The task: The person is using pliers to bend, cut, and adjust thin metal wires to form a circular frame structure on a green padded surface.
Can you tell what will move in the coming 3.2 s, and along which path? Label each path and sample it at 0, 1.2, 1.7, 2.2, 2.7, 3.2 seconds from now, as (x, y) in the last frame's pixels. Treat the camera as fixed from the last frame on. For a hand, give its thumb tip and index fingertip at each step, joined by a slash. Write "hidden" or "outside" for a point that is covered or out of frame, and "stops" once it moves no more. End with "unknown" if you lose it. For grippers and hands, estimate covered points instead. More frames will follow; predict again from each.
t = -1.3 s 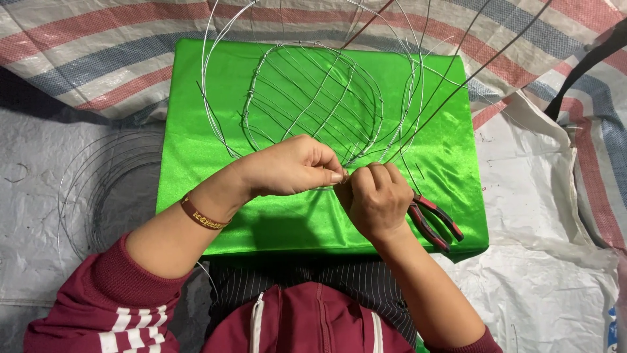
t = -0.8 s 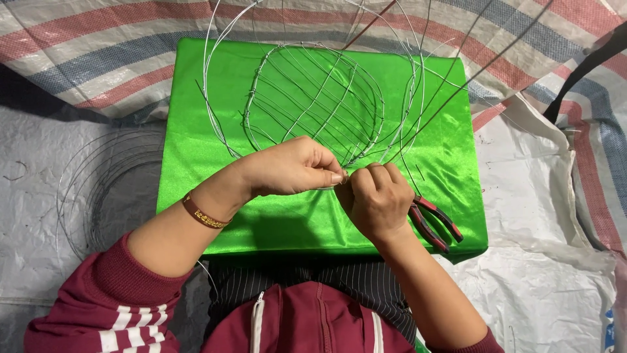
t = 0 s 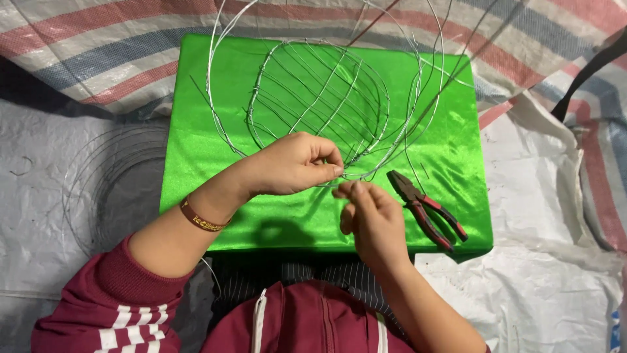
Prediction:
left hand: (334, 172)/(340, 179) (334, 183)/(347, 183) (326, 180)/(342, 183) (325, 186)/(341, 194) (328, 186)/(345, 188) (329, 195)/(344, 199)
right hand: (361, 185)/(346, 185) (358, 178)/(350, 174) (343, 210)/(339, 204) (354, 189)/(349, 177) (351, 188)/(356, 189) (355, 196)/(350, 197)

